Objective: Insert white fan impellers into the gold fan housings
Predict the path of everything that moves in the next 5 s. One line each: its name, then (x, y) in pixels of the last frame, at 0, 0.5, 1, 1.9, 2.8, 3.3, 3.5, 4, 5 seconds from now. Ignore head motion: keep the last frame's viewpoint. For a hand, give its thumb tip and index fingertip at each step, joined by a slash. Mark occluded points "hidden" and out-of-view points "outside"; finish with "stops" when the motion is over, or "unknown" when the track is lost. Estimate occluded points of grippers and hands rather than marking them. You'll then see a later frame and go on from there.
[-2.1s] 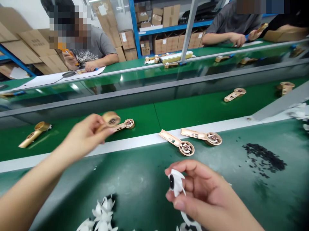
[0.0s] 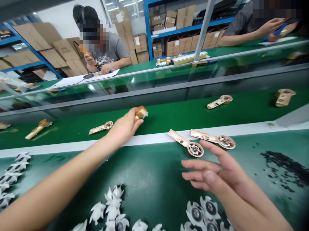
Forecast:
gold fan housing: (140, 114) (39, 131) stops
gold fan housing: (101, 128) (100, 127) (185, 162) (200, 160) stops
gold fan housing: (220, 102) (220, 102) (220, 102) (220, 102) (220, 102) (220, 102) (220, 102) (166, 120) (179, 171)
white fan impeller: (145, 115) (100, 119) stops
white fan impeller: hidden hidden hidden (169, 193) (171, 189) (169, 195) (183, 175) (186, 158) (178, 185)
left hand: (143, 122)/(139, 112) (100, 130)/(98, 126) (181, 162)/(185, 155) (164, 199)/(170, 203) (165, 203)/(166, 178) outside/(163, 189) (175, 155)/(171, 120) (159, 123)/(156, 123) (144, 173)/(163, 158)

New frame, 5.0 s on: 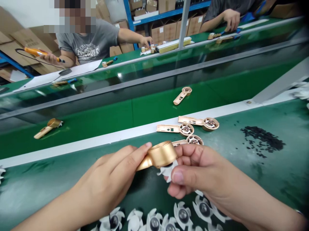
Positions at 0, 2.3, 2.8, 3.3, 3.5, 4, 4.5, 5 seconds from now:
gold fan housing: (158, 156) (36, 124) stops
gold fan housing: (182, 96) (182, 96) (182, 96) (182, 96) (182, 96) (120, 106) (133, 128) (149, 149)
white fan impeller: (168, 170) (51, 120) stops
white fan impeller: hidden (113, 162) (134, 196) (139, 188) (132, 176) (175, 145) (167, 150) (164, 161)
left hand: (130, 165)/(147, 146) (116, 167)/(122, 149) outside/(139, 189) (148, 216)/(134, 184) (140, 194)/(128, 174) (135, 114)/(126, 102) (136, 132)/(127, 137) (132, 160)/(145, 149)

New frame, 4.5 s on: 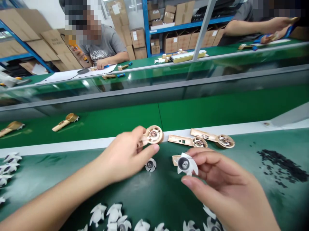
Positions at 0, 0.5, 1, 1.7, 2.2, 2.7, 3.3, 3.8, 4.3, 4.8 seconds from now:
gold fan housing: (151, 137) (169, 161) (173, 167) (129, 126) (118, 115) stops
white fan impeller: (186, 165) (186, 178) (185, 183) (128, 126) (118, 116) stops
white fan impeller: (151, 165) (151, 165) (151, 165) (151, 165) (163, 168) (186, 173) (184, 181) (190, 160) (240, 164) (306, 144)
left hand: (152, 141)/(141, 144) (150, 170)/(164, 161) (154, 174)/(164, 156) unknown
right hand: (183, 176)/(192, 165) (180, 193)/(196, 183) (179, 193)/(195, 179) (293, 176)/(288, 172) (299, 199)/(281, 193) (232, 182)/(231, 192) (199, 182)/(195, 192) (189, 191)/(188, 167) (221, 172)/(223, 152) (255, 156)/(246, 138)

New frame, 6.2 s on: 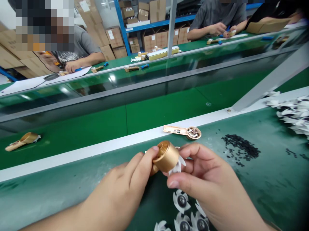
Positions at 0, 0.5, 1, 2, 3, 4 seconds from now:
gold fan housing: (163, 155) (163, 155) (163, 155) (163, 155) (163, 155) (159, 146)
gold fan housing: (164, 157) (124, 113) (112, 117) stops
white fan impeller: (177, 166) (130, 113) (121, 117) (101, 124) stops
white fan impeller: (182, 200) (182, 200) (182, 200) (183, 204) (183, 182) (202, 143)
left hand: (139, 177)/(157, 149) (120, 125)/(119, 112) (142, 146)/(145, 130) (172, 192)/(186, 188) (191, 198)/(177, 177) (155, 153)/(154, 151)
right hand: (168, 181)/(184, 164) (207, 153)/(201, 136) (255, 172)/(248, 169) (216, 181)/(217, 193) (200, 214)/(190, 198) (198, 151)/(193, 134)

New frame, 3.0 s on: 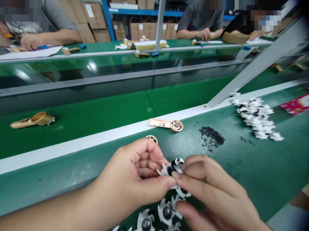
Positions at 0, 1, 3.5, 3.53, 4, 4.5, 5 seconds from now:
gold fan housing: (152, 139) (145, 139) (111, 107) (112, 107) (101, 112) stops
gold fan housing: (166, 124) (166, 124) (166, 124) (166, 124) (175, 124) (166, 132) (166, 132)
white fan impeller: (168, 171) (187, 132) (118, 107) (118, 107) (116, 109) stops
white fan impeller: (179, 164) (179, 164) (179, 164) (179, 164) (179, 164) (183, 165) (184, 171)
left hand: (174, 184)/(162, 166) (141, 146)/(140, 145) (111, 116)/(106, 102) (112, 116)/(106, 99) (164, 127)/(165, 121) (177, 174)/(185, 162) (188, 184)/(183, 174)
right hand: (181, 196)/(174, 184) (182, 141)/(178, 126) (227, 152)/(224, 151) (225, 154)/(221, 153) (215, 151)/(215, 157) (203, 159)/(203, 165) (193, 171)/(195, 177)

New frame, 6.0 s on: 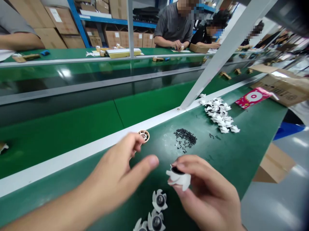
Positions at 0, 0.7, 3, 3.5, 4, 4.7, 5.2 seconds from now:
gold fan housing: (142, 137) (144, 162) (41, 120) stops
white fan impeller: (179, 176) (164, 175) (59, 121) stops
bunch of white fan impellers: (224, 122) (224, 122) (221, 169) (167, 221) (122, 214) (126, 211) (112, 228)
left hand: (154, 159)/(144, 148) (146, 169)/(138, 173) unknown
right hand: (177, 183)/(179, 171) (163, 188)/(166, 167) (212, 172)/(210, 162) outside/(147, 197) (139, 184)/(129, 170) (137, 222)/(138, 204) (140, 212)/(137, 199)

